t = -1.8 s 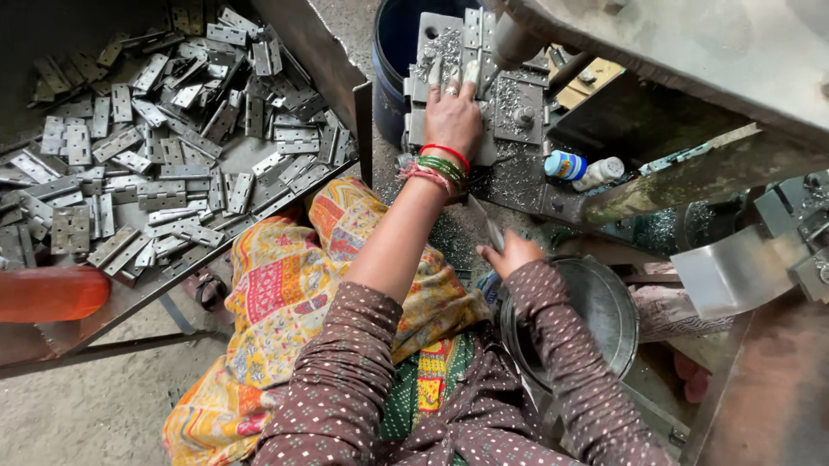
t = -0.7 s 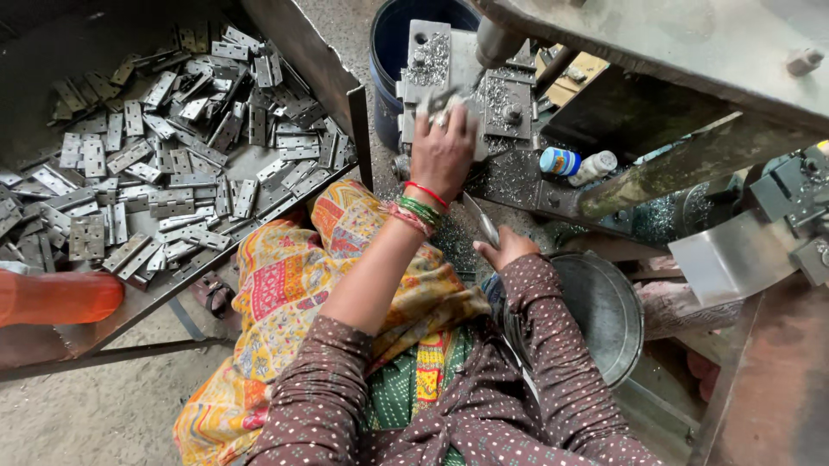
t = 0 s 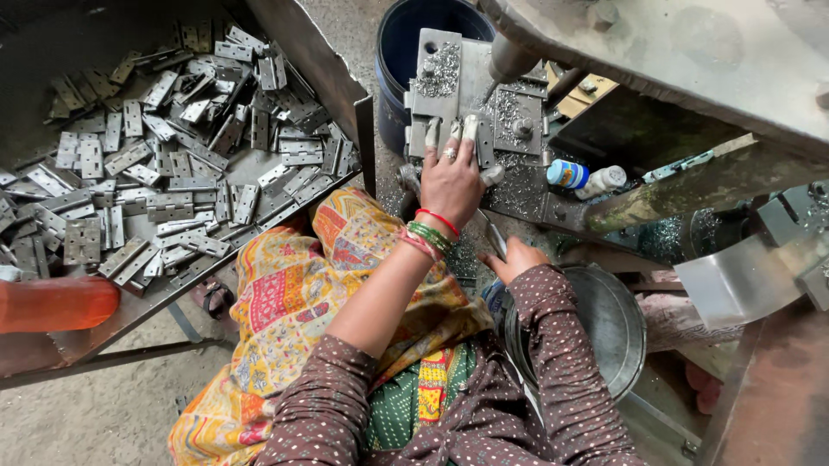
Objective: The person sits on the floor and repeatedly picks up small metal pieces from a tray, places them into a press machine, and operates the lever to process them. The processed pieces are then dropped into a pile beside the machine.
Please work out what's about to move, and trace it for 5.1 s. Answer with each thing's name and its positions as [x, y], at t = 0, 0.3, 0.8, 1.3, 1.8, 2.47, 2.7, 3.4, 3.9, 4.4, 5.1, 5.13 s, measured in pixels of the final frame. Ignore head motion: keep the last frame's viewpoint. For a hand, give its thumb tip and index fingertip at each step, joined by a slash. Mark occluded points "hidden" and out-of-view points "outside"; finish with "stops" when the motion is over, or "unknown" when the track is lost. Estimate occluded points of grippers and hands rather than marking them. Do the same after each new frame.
metal press lever: [495, 237] [494, 239] [495, 241] [492, 243] [489, 253] [486, 208] [479, 206] [490, 235] [493, 245] [493, 245] [494, 237] [494, 235]
steel hinge: [481, 140] [469, 115] [469, 101] [471, 91] [480, 77] stops
small bunch of steel hinges: hidden hidden hidden hidden hidden [216, 89] [245, 98] [421, 122] [448, 139] [444, 141] [474, 150] [476, 150]
left hand: [476, 167]/[468, 147] [468, 142]/[464, 134] [464, 132]/[461, 125] [466, 137]/[464, 134] [472, 139]/[465, 136] [237, 97]/[225, 82] [242, 120]/[238, 109] [412, 134]/[411, 125] [433, 159]/[444, 140] [418, 145]/[427, 121] [469, 179]/[464, 161] [468, 181]/[464, 162]
right hand: [480, 256]/[510, 253] [481, 259]/[507, 255] [483, 264]/[507, 258] [480, 264]/[507, 262] [475, 267]/[497, 257] [471, 223]/[497, 225] [463, 221]/[487, 223] [477, 251]/[504, 243] [480, 261]/[507, 258] [480, 262]/[506, 260] [478, 255]/[509, 249] [478, 255]/[509, 248]

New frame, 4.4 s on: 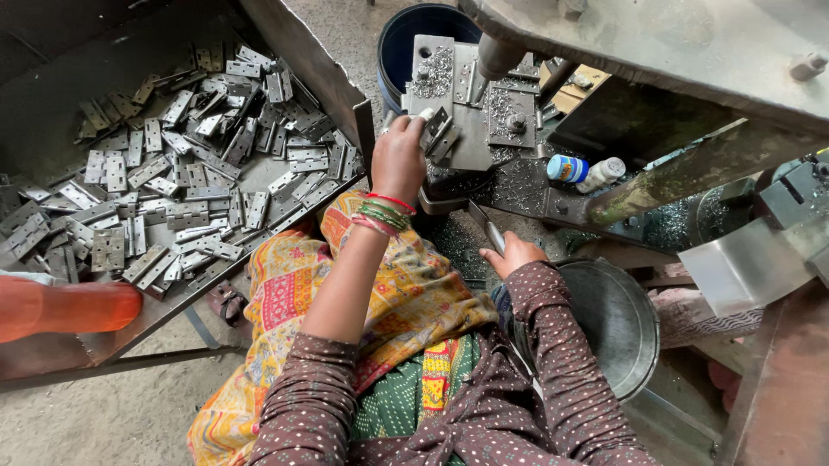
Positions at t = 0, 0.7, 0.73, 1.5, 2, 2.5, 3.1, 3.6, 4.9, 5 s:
steel hinge: [470, 84] [470, 84] [470, 84] [470, 84] [470, 84] [470, 84] [468, 56] [468, 42] hidden hidden
small bunch of steel hinges: [439, 135] [468, 142] [469, 142] [463, 152] [468, 147] [467, 116] [463, 92] [466, 78] hidden hidden
left hand: [415, 140]/[423, 117] [464, 169]/[459, 152] [464, 171]/[459, 154] [461, 167]/[453, 155] [470, 173]/[466, 151] [466, 146]/[462, 137] [465, 124]/[461, 125] [462, 116]/[461, 114] [448, 138]/[447, 118] [447, 149]/[442, 127]

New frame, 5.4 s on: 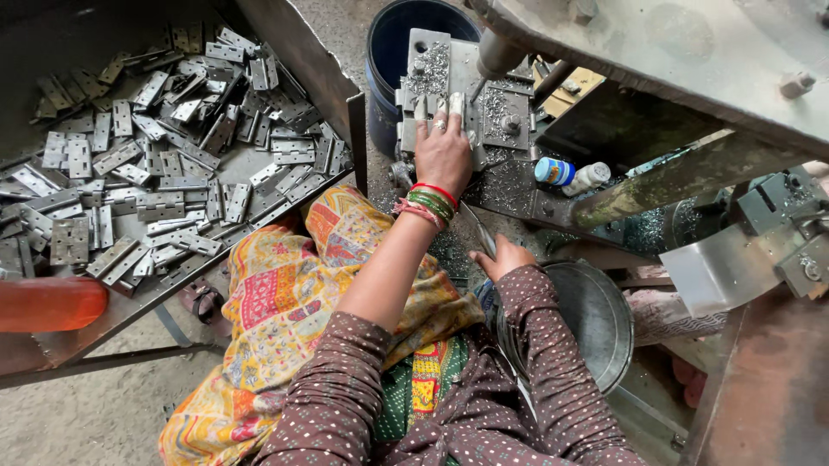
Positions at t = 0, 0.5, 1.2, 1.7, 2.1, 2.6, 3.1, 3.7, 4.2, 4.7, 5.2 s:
metal press lever: [486, 239] [485, 235] [472, 246] [493, 219] [484, 206] [483, 209] [479, 205] [482, 213] [483, 226] stops
steel hinge: [464, 114] [461, 97] [466, 75] [466, 62] stops
small bunch of steel hinges: hidden hidden hidden hidden hidden [199, 110] [202, 105] [200, 130] [267, 138] [424, 131] [461, 122]
left hand: [461, 143]/[457, 135] [459, 124]/[454, 118] [465, 115]/[459, 116] [325, 124]/[313, 112] [200, 104]/[191, 91] [204, 114]/[198, 101] [216, 120]/[206, 90] [201, 141]/[203, 127] [256, 151]/[261, 134] [440, 164]/[441, 142] [457, 151]/[455, 134]
right hand: [473, 256]/[496, 252] [474, 256]/[498, 252] [465, 262]/[485, 261] [481, 240]/[506, 235] [469, 222]/[493, 220] [470, 226]/[494, 222] [465, 221]/[488, 220] [467, 229]/[492, 228] [468, 242]/[493, 238] [470, 250]/[496, 245] [472, 247]/[501, 239]

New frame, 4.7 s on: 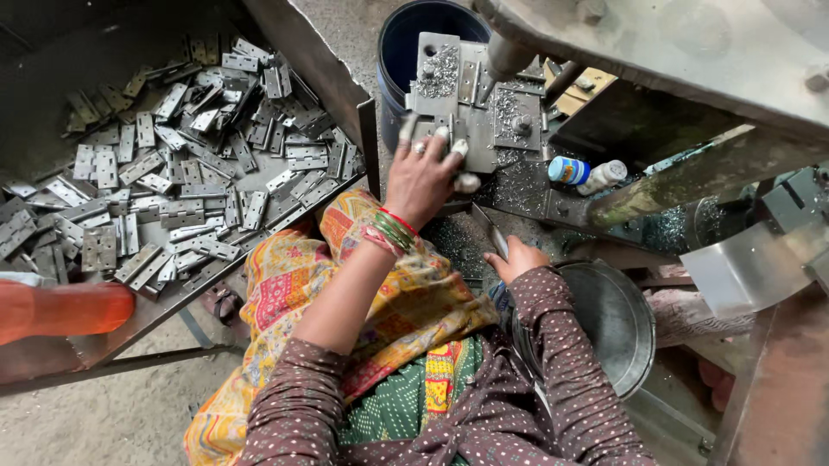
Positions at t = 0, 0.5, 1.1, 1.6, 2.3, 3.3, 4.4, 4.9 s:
steel hinge: [473, 83] [473, 83] [475, 62] [476, 51] hidden hidden hidden hidden
small bunch of steel hinges: [438, 140] [474, 129] [467, 107] [470, 96] hidden hidden hidden hidden
steel hinge: hidden hidden hidden hidden [477, 130] [479, 134] [472, 110] [470, 92]
left hand: [455, 171]/[455, 150] [470, 158]/[469, 141] [469, 141]/[465, 135] [471, 137]/[467, 133] [470, 167]/[468, 167] [474, 164]/[472, 146] [474, 140]/[470, 136] [468, 139]/[464, 136]
right hand: [484, 255]/[510, 249] [487, 252]/[516, 244] [482, 264]/[506, 258] [481, 266]/[504, 259] [485, 257]/[513, 253] [484, 254]/[511, 249] [479, 265]/[501, 255] [477, 267]/[499, 263]

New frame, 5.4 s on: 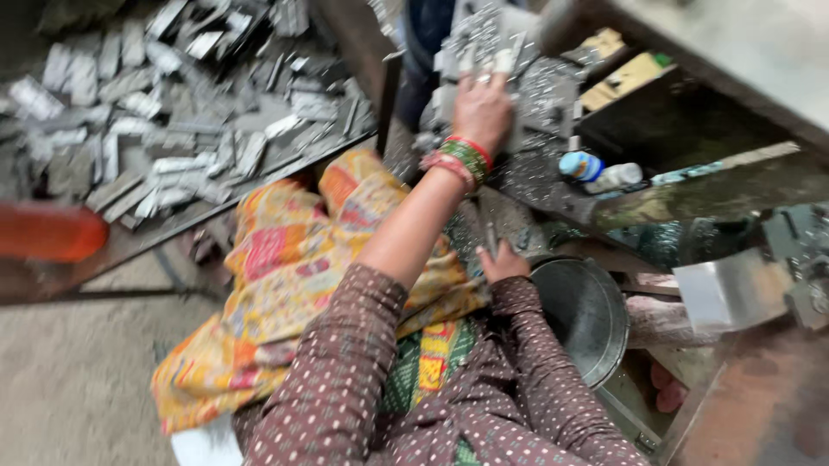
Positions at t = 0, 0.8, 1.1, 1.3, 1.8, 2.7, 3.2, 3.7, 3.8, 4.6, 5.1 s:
metal press lever: [491, 238] [501, 203] [501, 203] [500, 205] [503, 217] [502, 227] [502, 228] [501, 229] [500, 227] [503, 222] [496, 222]
steel hinge: [513, 54] [509, 49] [509, 49] [509, 49] [509, 49] [509, 49] [509, 49] [509, 49] [509, 49] [509, 49] [510, 35]
small bunch of steel hinges: hidden [223, 120] [219, 121] [220, 120] [244, 130] [480, 106] [477, 107] [472, 107] [470, 109] [505, 97] [500, 84]
left hand: [504, 97]/[500, 93] [236, 134]/[230, 119] [233, 133]/[225, 119] [234, 133]/[219, 113] [246, 136]/[246, 121] [454, 124]/[469, 106] [450, 112]/[459, 101] [443, 106]/[452, 84] [438, 99]/[446, 87] [495, 125]/[492, 117] [493, 117]/[491, 117]
right hand: [477, 251]/[496, 248] [484, 218]/[507, 222] [483, 218]/[507, 223] [484, 219]/[507, 225] [484, 229]/[509, 228] [487, 242]/[513, 240] [487, 242]/[513, 242] [487, 242]/[512, 244] [486, 243]/[511, 242] [487, 236]/[515, 233] [486, 244]/[510, 243]

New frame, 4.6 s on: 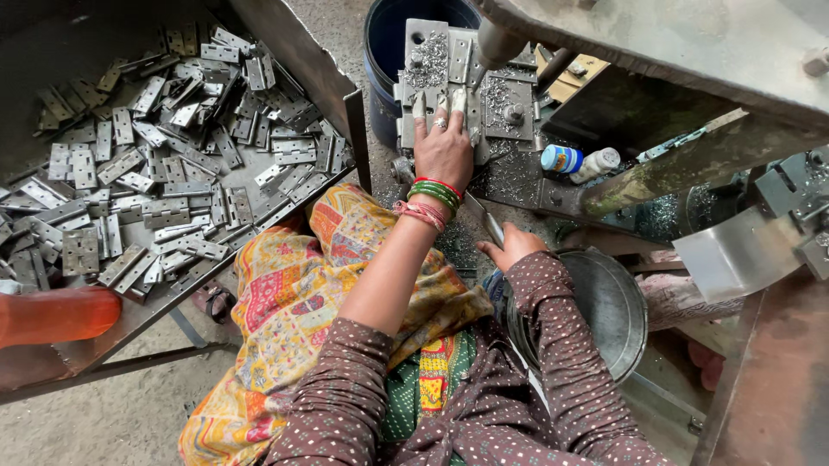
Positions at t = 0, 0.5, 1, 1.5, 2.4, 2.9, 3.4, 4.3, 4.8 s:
metal press lever: [492, 228] [488, 229] [486, 238] [484, 240] [492, 230] [494, 232] [492, 230] [479, 245] [481, 245]
small bunch of steel hinges: [466, 110] [460, 99] [463, 82] [463, 76] hidden hidden hidden hidden hidden
steel hinge: hidden hidden hidden hidden [480, 159] [477, 125] [466, 114] [462, 88] [464, 72]
left hand: [462, 138]/[458, 131] [459, 131]/[458, 131] [459, 128]/[458, 125] [459, 129]/[458, 132] [473, 180]/[473, 161] [468, 138]/[469, 113] [463, 142]/[460, 135] [463, 132]/[460, 131] [467, 123]/[460, 125]
right hand: [479, 245]/[507, 236] [481, 252]/[506, 247] [479, 259]/[502, 252] [476, 257]/[500, 252] [479, 249]/[506, 243] [479, 248]/[506, 242] [479, 248]/[506, 240] [470, 262]/[491, 253] [471, 262]/[490, 258]

